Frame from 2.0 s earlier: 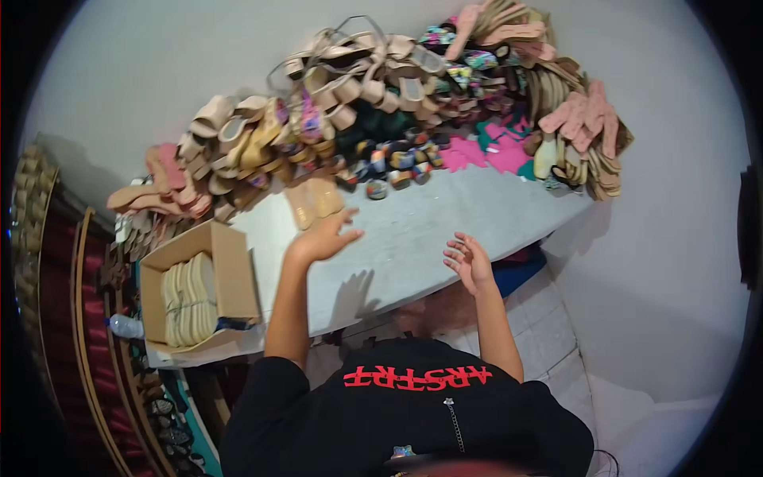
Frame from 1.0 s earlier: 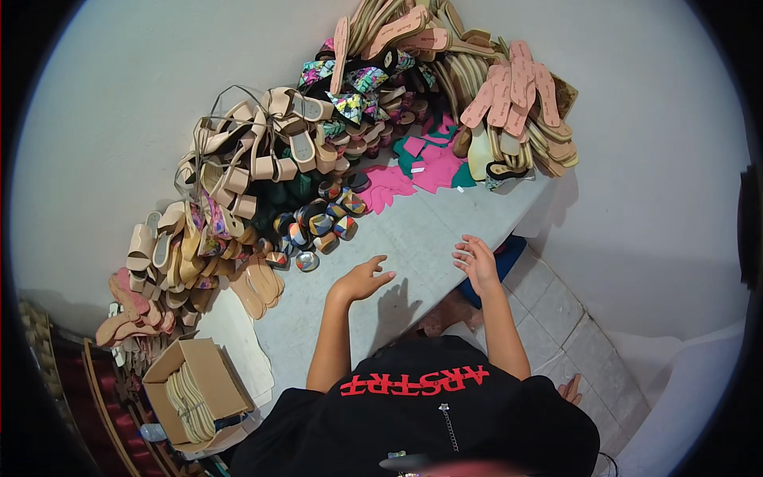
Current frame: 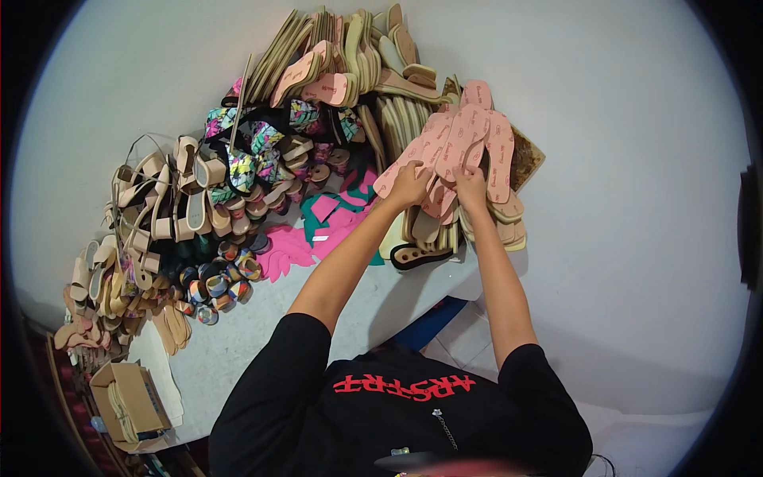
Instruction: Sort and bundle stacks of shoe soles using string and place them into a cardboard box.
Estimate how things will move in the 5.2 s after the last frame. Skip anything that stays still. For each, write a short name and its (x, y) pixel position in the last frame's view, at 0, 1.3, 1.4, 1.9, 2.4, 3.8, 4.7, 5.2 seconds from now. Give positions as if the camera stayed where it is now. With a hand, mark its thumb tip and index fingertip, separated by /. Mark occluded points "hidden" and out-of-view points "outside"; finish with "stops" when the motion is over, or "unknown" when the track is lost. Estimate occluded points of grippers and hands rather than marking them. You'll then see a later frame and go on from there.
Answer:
stack of beige and pink soles: (408, 157) (405, 136) (391, 149) (334, 244) (303, 290) (307, 302) (295, 307) (298, 307)
beige sole with pink face: (463, 141) (465, 147) (462, 150) (409, 188) (338, 288) (308, 298) (308, 298) (315, 300)
left hand: (431, 170)/(419, 163) (405, 173)/(398, 160) (393, 185)/(385, 175) (343, 274)/(340, 257) (317, 311)/(308, 300) (305, 309)/(308, 309) (302, 313)/(293, 308) (288, 310)/(296, 304)
right hand: (454, 169)/(467, 169) (451, 174)/(473, 173) (446, 182)/(474, 179) (405, 220)/(413, 206) (349, 307)/(348, 288) (316, 326)/(322, 300) (314, 320)/(320, 298) (320, 318)/(321, 300)

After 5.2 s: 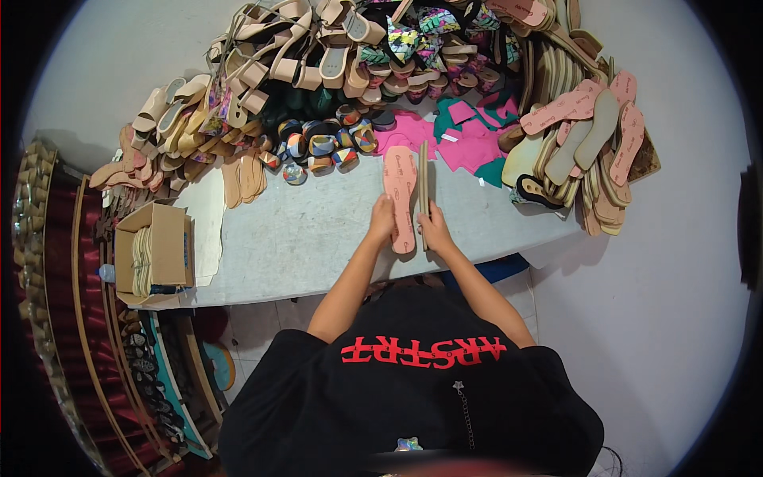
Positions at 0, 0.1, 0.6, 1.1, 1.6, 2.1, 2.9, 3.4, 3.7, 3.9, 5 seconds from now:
stack of beige and pink soles: (401, 197) (392, 191) (409, 193) (406, 201) (408, 203) (416, 202) (415, 204) (415, 206) (415, 215) (408, 211) (403, 193)
beige sole with pink face: (424, 194) (433, 191) (413, 191) (414, 198) (415, 200) (423, 201) (417, 202) (421, 200) (426, 195) (425, 195) (451, 193)
left hand: (389, 195)/(398, 193) (378, 193)/(384, 189) (400, 192)/(415, 195) (401, 202)/(409, 206) (402, 204)/(410, 204) (407, 200)/(413, 196) (403, 197)/(412, 203) (411, 200)/(411, 208) (411, 199)/(410, 198) (412, 212)/(407, 202) (406, 204)/(396, 185)
right hand: (419, 215)/(424, 199) (425, 213)/(430, 198) (406, 218)/(419, 196) (411, 223)/(425, 208) (407, 225)/(424, 207) (410, 223)/(425, 204) (403, 225)/(417, 206) (434, 226)/(429, 212) (460, 204)/(438, 207) (452, 207)/(441, 203) (416, 218)/(418, 195)

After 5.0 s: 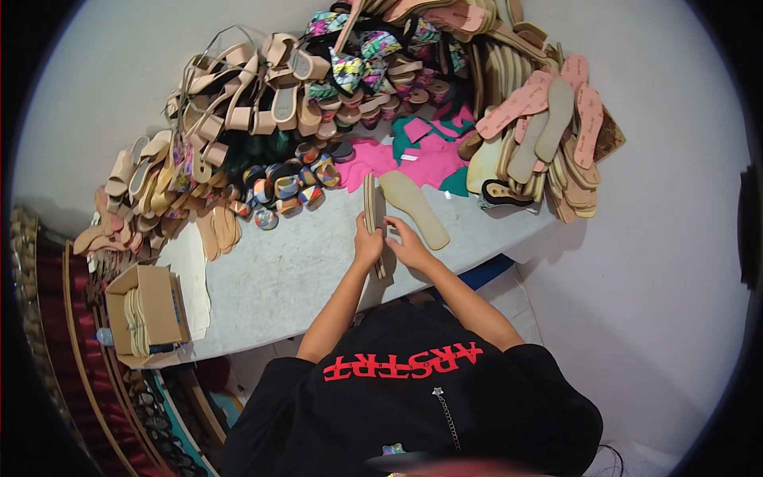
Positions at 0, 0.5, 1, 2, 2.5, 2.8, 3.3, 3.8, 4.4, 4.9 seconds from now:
stack of beige and pink soles: (373, 219) (384, 206) (482, 111) (471, 114) (385, 198) (359, 222) (359, 232) (354, 231) (370, 233) (374, 237)
beige sole: (556, 118) (558, 114) (552, 117) (546, 110) (405, 153) (373, 174) (368, 187) (405, 167) (402, 167) (364, 189)
left hand: (378, 230)/(365, 213) (397, 217)/(382, 205) (484, 136)/(471, 117) (482, 138)/(472, 124) (389, 221)/(383, 201) (358, 226)/(360, 224) (343, 228)/(361, 229) (363, 232)/(365, 237) (377, 230)/(372, 232) (359, 225)/(377, 223)
right hand: (390, 242)/(387, 219) (539, 146)/(564, 141) (532, 138)/(561, 139) (510, 137)/(537, 130) (382, 195)/(414, 170) (360, 218)/(390, 188) (354, 231)/(385, 200) (408, 214)/(428, 171) (405, 215)/(426, 172) (364, 224)/(381, 202)

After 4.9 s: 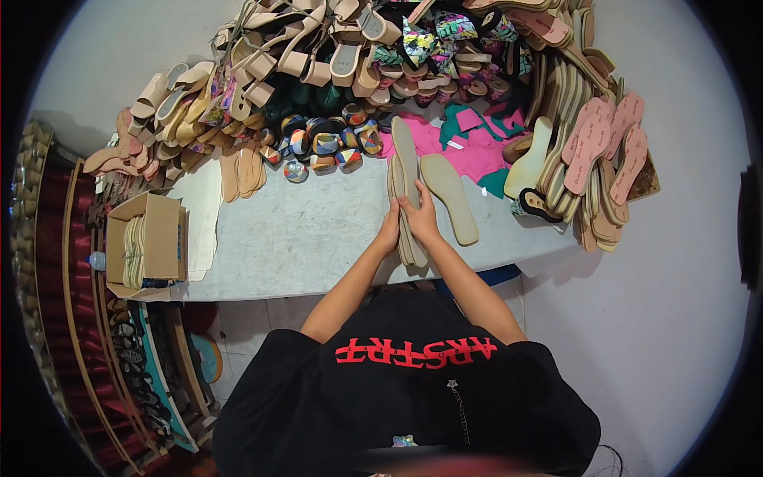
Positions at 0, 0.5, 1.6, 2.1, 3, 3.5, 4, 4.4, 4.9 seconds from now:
stack of beige and pink soles: (403, 215) (395, 206) (401, 205) (406, 200) (431, 183) (435, 181) (432, 180) (420, 186) (399, 190)
beige sole: (407, 165) (432, 167) (445, 186) (451, 192) (462, 206) (462, 206) (462, 206) (462, 206) hidden
beige sole with pink face: (588, 147) (588, 147) (588, 147) (588, 147) (588, 147) (590, 136) (593, 135) (540, 126) (433, 172)
beige sole with pink face: hidden hidden hidden hidden hidden hidden hidden (552, 139) (454, 193)
left hand: (393, 199)/(409, 202) (388, 197)/(405, 209) (405, 192)/(410, 203) (413, 196)/(415, 206) (444, 189)/(439, 192) (446, 192)/(434, 189) (444, 193)/(433, 189) (431, 193)/(434, 196) (408, 199)/(414, 192)
right hand: (397, 199)/(418, 182) (422, 202)/(435, 192) (440, 215)/(461, 196) (450, 218)/(469, 199) (509, 182)/(526, 171) (562, 149)/(600, 157) (575, 152)/(606, 152) (537, 157)/(550, 147) (447, 201)/(450, 183)

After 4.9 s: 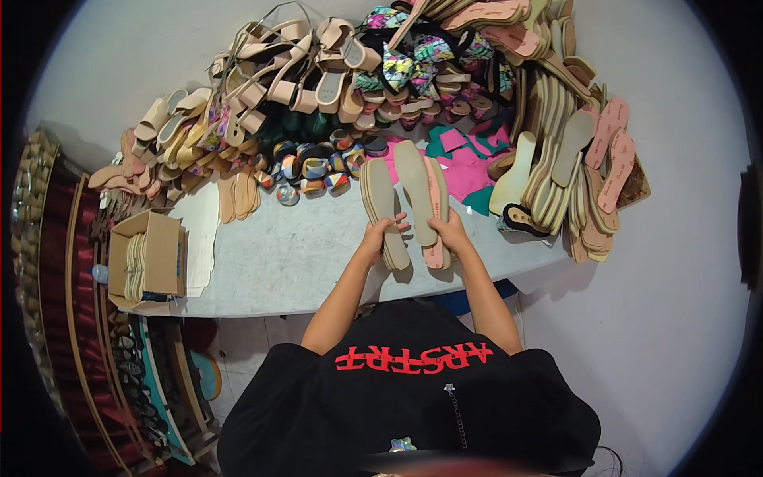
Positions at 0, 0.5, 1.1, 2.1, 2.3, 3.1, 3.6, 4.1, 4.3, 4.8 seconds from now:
stack of beige and pink soles: (384, 212) (393, 218) (414, 225) (394, 225) (390, 224) (386, 223) (395, 221) (380, 224) (384, 224) (388, 228)
beige sole with pink face: (416, 193) (430, 214) (440, 217) (437, 219) (437, 219) (437, 219) (437, 219) hidden hidden hidden
beige sole with pink face: (438, 212) (466, 222) (460, 215) (454, 197) (425, 216) (407, 211) (408, 216) (426, 211) (443, 203) (439, 212)
left hand: (392, 221)/(399, 214) (401, 227)/(409, 223) (419, 233)/(431, 232) (396, 220)/(407, 234) (386, 216)/(397, 225) (392, 225)/(395, 223) (400, 227)/(404, 223) (389, 231)/(395, 232) (392, 229)/(396, 232) (394, 225)/(399, 232)
right hand: (430, 221)/(434, 203) (457, 230)/(462, 216) (450, 230)/(466, 206) (451, 213)/(465, 198) (428, 213)/(421, 214) (402, 232)/(419, 210) (404, 228)/(417, 213) (433, 214)/(440, 203) (435, 213)/(456, 198) (433, 220)/(455, 200)

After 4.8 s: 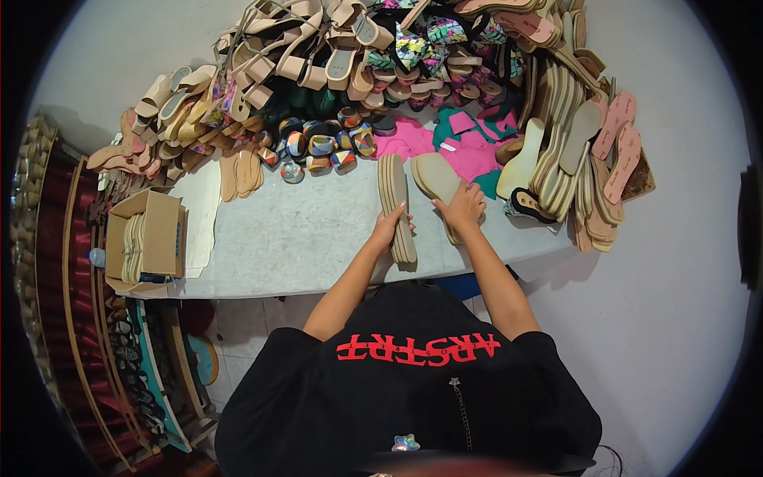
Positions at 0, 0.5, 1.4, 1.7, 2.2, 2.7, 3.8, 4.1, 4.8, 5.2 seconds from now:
stack of beige and pink soles: (396, 207) (396, 205) (398, 206) (399, 208) (396, 209) (403, 196) (437, 184) stops
pale cream sole: (522, 160) (522, 160) (522, 160) (522, 160) (522, 160) (522, 160) (518, 163) (518, 167) (594, 114) (565, 143)
left hand: (402, 204)/(406, 212) (393, 202)/(410, 206) (403, 206)/(385, 202) (399, 207)/(384, 202) (406, 212)/(381, 204) (412, 203)/(392, 195) (449, 192)/(425, 181) stops
right hand: (441, 201)/(464, 182) (401, 216)/(407, 202) (406, 219)/(407, 206) (402, 222)/(405, 210) (407, 224)/(405, 212) (513, 186)/(512, 180) (539, 147)/(542, 140) (514, 155)/(514, 155) (595, 130)/(604, 126) (575, 135)/(585, 134)

